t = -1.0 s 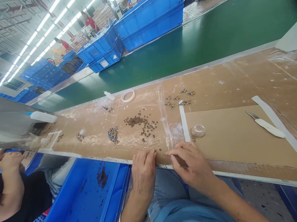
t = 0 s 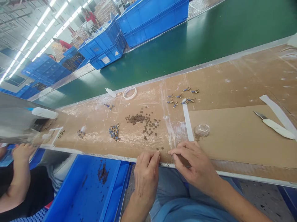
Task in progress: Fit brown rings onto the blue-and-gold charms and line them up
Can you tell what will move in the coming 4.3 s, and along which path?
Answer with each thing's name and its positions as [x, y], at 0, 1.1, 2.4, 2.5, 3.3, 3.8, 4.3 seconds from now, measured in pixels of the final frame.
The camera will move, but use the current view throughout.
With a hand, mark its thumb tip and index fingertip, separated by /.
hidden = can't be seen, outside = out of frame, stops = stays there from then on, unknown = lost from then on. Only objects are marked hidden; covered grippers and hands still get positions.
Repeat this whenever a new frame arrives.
left hand: [156, 156]/[160, 153] [144, 140]/[146, 138] [151, 154]/[153, 150] [150, 154]/[151, 150] [147, 153]/[148, 149] [112, 129]/[115, 129] [121, 123]/[119, 120]
right hand: [176, 153]/[170, 153] [176, 154]/[171, 157] [174, 155]/[171, 157] [174, 155]/[171, 157] [175, 155]/[170, 156] [177, 159]/[172, 159] [180, 159]/[175, 161]

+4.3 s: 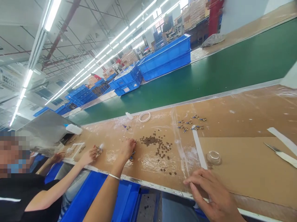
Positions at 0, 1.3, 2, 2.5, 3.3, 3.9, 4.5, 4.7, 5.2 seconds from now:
blue-and-gold charm: hidden [195, 157] [209, 149] [217, 148] [165, 166] [162, 167] [164, 166] stops
left hand: [137, 142]/[135, 139] [196, 159]/[190, 155] [210, 151]/[206, 150] [215, 148]/[214, 150] [165, 168]/[163, 167] [159, 168]/[161, 168] [161, 167]/[164, 168] stops
right hand: [194, 183]/[189, 185] [236, 192]/[229, 194] [238, 189]/[232, 193] [239, 189]/[231, 190] [234, 191]/[227, 192] [197, 189]/[191, 187] stops

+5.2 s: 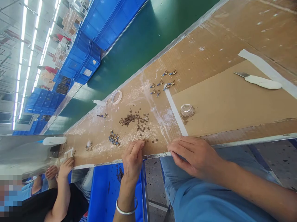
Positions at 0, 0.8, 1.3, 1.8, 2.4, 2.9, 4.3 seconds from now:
blue-and-gold charm: [145, 141] [153, 150] [153, 151] [138, 116] [136, 92] [132, 109] [144, 88]
small brown ring: [145, 141] [153, 151] [153, 151] [139, 116] [136, 91] [131, 109] [145, 88]
left hand: [141, 144]/[145, 144] [151, 152]/[150, 150] [150, 150]/[151, 151] [139, 112]/[137, 114] [136, 89]/[136, 93] [130, 107]/[131, 111] [112, 131]/[111, 130]
right hand: [173, 151]/[168, 152] [161, 150]/[157, 151] [159, 152]/[155, 154] [165, 145]/[162, 149] [168, 142]/[163, 148] [167, 143]/[162, 150] unknown

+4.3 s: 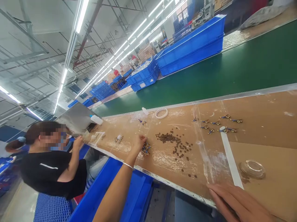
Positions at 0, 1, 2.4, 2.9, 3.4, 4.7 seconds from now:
blue-and-gold charm: hidden [231, 154] [181, 157] [179, 164] [181, 164] [208, 136]
small brown ring: [182, 171] [182, 171] [182, 171] [182, 171] [184, 166] [210, 136]
left hand: [147, 136]/[145, 134] [244, 159]/[238, 156] [188, 159]/[183, 156] [181, 165]/[180, 167] [183, 165]/[183, 168] [214, 135]/[208, 136]

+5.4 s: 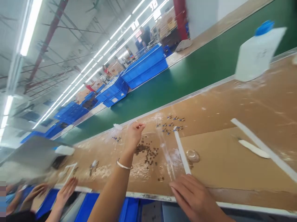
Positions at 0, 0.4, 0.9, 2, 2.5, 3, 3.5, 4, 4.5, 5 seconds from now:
blue-and-gold charm: [169, 124] [170, 116] stops
blue-and-gold charm: hidden hidden hidden [195, 150] [199, 151] [161, 169] [161, 177] stops
small brown ring: [169, 123] [171, 116] stops
left hand: [144, 125]/[143, 126] [118, 156]/[117, 154] [117, 150]/[117, 149] [183, 150]/[181, 150] [186, 151]/[185, 152] [157, 171]/[154, 169] [157, 179]/[156, 179] [157, 180]/[157, 180] [158, 179]/[158, 180] [158, 177]/[158, 179]
right hand: [176, 187]/[169, 187] [173, 193]/[167, 192] [174, 191]/[169, 192] [173, 186]/[176, 189] [173, 185]/[176, 189] [177, 187]/[176, 192] stops

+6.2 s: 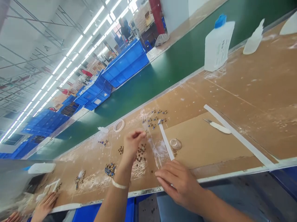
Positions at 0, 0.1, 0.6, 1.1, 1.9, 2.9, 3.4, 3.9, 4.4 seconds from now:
blue-and-gold charm: [146, 132] [148, 120] [143, 114] [150, 114] stops
blue-and-gold charm: hidden hidden hidden hidden [121, 156] [172, 141] [150, 167] [151, 170] [152, 170]
small brown ring: [147, 132] [148, 120] [143, 114] [150, 113] stops
left hand: [147, 133]/[145, 134] [148, 118]/[147, 119] [141, 114]/[140, 113] [106, 168]/[104, 165] [121, 157]/[122, 156] [170, 143]/[171, 144] [149, 169]/[148, 167] [149, 173]/[150, 173] [150, 172]/[152, 173]
right hand: [161, 176]/[157, 178] [161, 175]/[157, 178] [163, 173]/[157, 177] [160, 187]/[155, 183] [161, 179]/[156, 180] [162, 173]/[163, 178] stops

